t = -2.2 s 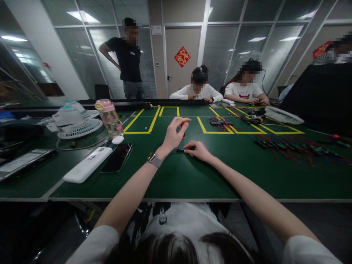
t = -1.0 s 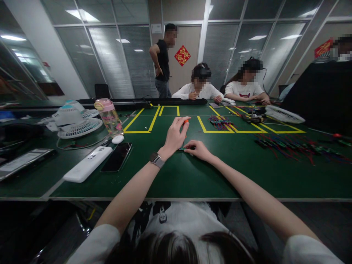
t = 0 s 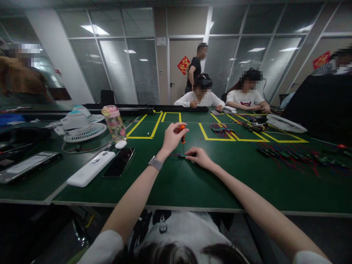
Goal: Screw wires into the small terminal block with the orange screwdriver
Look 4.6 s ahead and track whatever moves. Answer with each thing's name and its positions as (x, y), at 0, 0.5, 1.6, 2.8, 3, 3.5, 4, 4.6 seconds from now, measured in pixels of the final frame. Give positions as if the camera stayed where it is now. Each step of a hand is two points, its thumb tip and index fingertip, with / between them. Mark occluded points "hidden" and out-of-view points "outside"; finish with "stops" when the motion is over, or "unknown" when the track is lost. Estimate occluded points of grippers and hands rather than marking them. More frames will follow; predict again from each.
left hand: (187, 129)/(187, 125) (188, 131)/(189, 126) (189, 131)/(189, 127) (185, 130)/(189, 123) (189, 133)/(190, 126) (188, 130)/(189, 126) (189, 131)/(189, 128) (193, 134)/(193, 127)

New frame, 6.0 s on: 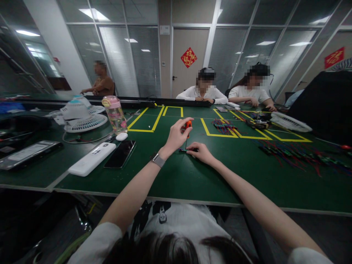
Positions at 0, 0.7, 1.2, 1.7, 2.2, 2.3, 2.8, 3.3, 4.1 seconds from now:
left hand: (191, 128)/(194, 121) (188, 126)/(191, 120) (190, 127)/(193, 122) (188, 128)/(187, 120) (192, 127)/(193, 123) (190, 126)/(193, 121) (185, 123)/(189, 117) (189, 126)/(192, 119) (187, 124)/(190, 119)

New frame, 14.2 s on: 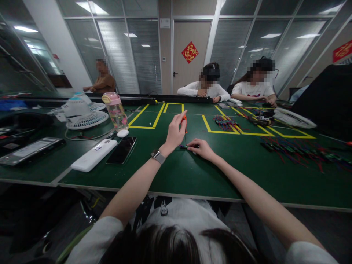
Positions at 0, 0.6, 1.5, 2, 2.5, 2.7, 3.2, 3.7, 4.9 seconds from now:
left hand: (185, 121)/(188, 112) (183, 119)/(188, 111) (188, 122)/(186, 114) (189, 122)/(188, 116) (188, 121)/(189, 115) (188, 122)/(188, 116) (188, 121)/(188, 115) (188, 121)/(190, 116) (193, 123)/(193, 121)

